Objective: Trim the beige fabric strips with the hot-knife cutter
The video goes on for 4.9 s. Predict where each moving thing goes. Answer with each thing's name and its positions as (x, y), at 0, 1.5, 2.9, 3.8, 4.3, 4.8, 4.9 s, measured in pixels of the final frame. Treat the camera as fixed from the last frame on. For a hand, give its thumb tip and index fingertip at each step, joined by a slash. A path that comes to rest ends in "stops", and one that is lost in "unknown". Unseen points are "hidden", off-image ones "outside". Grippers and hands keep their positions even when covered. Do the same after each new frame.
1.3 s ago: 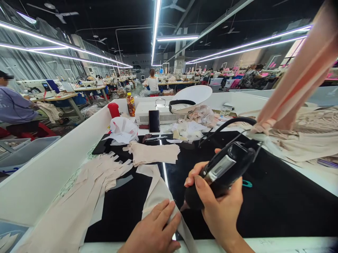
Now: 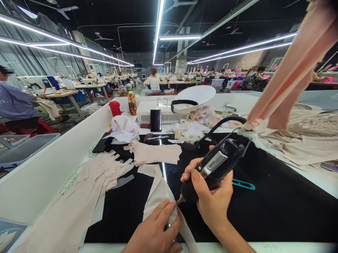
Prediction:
black hot-knife cutter: (214, 167) (227, 167) (227, 188) (224, 179) (221, 180) stops
beige fabric piece: (161, 195) (164, 193) (155, 206) (153, 203) (155, 203) (155, 207) (155, 207)
left hand: (181, 246)/(180, 215) (159, 213)/(168, 212) (180, 234)/(184, 236) (170, 231)/(178, 224) (171, 235)/(180, 225) (173, 238)/(182, 228) (172, 237)/(181, 228)
right hand: (190, 168)/(205, 165) (202, 166)/(216, 162) (202, 187)/(215, 169) (199, 179)/(217, 156) (197, 177)/(215, 157) (193, 179)/(213, 160) (193, 178)/(211, 164)

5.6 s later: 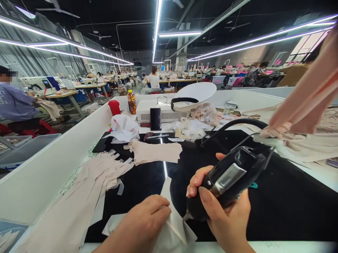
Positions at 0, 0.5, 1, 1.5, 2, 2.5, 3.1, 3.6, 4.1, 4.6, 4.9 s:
beige fabric piece: (168, 228) (167, 226) (167, 225) (170, 217) (169, 217) (169, 217) (169, 216) (169, 215) (169, 217) (169, 208) (171, 214)
left hand: (164, 214)/(172, 214) (158, 206)/(169, 205) (165, 210)/(167, 206) (173, 241)/(178, 217) outside/(181, 217) outside/(181, 218) outside/(182, 220) (171, 251)/(181, 217) (176, 251)/(180, 214) (179, 231)/(180, 222) (176, 230)/(179, 218)
right hand: (198, 180)/(218, 157) (194, 181)/(216, 159) (195, 183)/(212, 170) (194, 183)/(217, 161) (193, 182)/(217, 161) (195, 180)/(217, 159) (195, 177)/(217, 154) (201, 181)/(224, 159) (202, 180)/(221, 158) stops

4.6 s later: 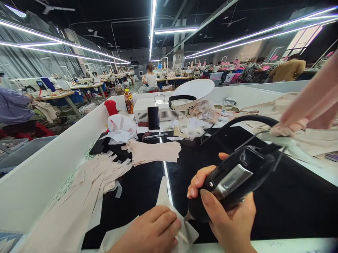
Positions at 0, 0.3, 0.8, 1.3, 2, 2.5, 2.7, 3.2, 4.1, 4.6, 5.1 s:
black hot-knife cutter: (231, 183) (233, 184) (221, 177) (222, 177) (220, 173) (225, 180) (224, 179) (223, 179) (225, 180) (228, 180) (226, 175)
beige fabric piece: (169, 209) (171, 216) (169, 218) (171, 218) (173, 234) (168, 226) (168, 225) (168, 226) (167, 225) (168, 229) (171, 230)
left hand: (179, 233)/(180, 224) (177, 233)/(179, 219) (175, 234)/(177, 220) (176, 233)/(180, 220) (166, 214)/(177, 208) (155, 198)/(169, 198) (164, 202)/(168, 198) (168, 204)/(173, 202) (168, 207)/(175, 208) (169, 225)/(176, 213) (168, 231)/(179, 217)
right hand: (202, 182)/(221, 158) (200, 183)/(222, 158) (192, 177)/(213, 159) (191, 177)/(211, 161) (190, 175)/(207, 170) (194, 177)/(215, 158) (192, 179)/(213, 161) (192, 180)/(213, 162) (193, 182)/(216, 159) (198, 180)/(218, 157) (197, 176)/(218, 152)

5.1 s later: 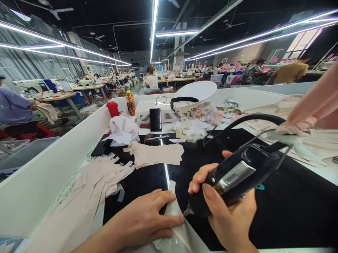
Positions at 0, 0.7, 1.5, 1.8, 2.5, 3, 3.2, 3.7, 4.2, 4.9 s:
black hot-knife cutter: (232, 179) (218, 170) (214, 162) (213, 162) (206, 159) (206, 153) (206, 154) (207, 151) (233, 147) (233, 147)
beige fabric piece: (174, 235) (177, 233) (179, 231) (179, 231) (179, 230) (179, 229) (179, 229) (178, 229) (172, 229) (185, 222)
left hand: (171, 236)/(183, 222) (175, 236)/(183, 222) (174, 236)/(184, 221) (172, 237)/(182, 220) (173, 236)/(182, 221) (174, 237)/(183, 221) (173, 235)/(183, 220) (170, 235)/(181, 219) (161, 193)/(172, 194) (147, 202)/(158, 208)
right hand: (202, 180)/(223, 156) (191, 171)/(206, 165) (188, 167)/(204, 163) (187, 166)/(203, 163) (185, 161)/(200, 158) (184, 156)/(199, 152) (182, 157)/(197, 151) (184, 153)/(200, 145) (240, 173)/(263, 164) (167, 202)/(165, 224)

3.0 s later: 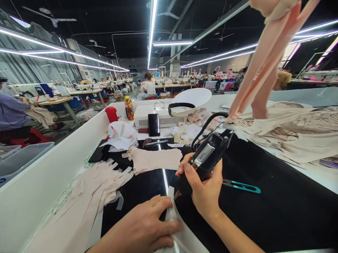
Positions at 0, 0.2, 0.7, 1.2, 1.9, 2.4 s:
black hot-knife cutter: (204, 159) (204, 159) (205, 156) (229, 153) stops
beige fabric piece: (180, 238) (179, 237) (179, 237) (172, 238) (186, 229) (142, 186)
left hand: (175, 246)/(183, 229) (174, 244)/(184, 227) (170, 244)/(182, 227) (160, 200)/(172, 201) (149, 209)/(160, 215) (127, 170)/(124, 174)
right hand: (183, 162)/(197, 158) (181, 163)/(196, 157) (184, 159)/(199, 151) (236, 178)/(257, 168) (168, 208)/(166, 232) (155, 180)/(163, 184)

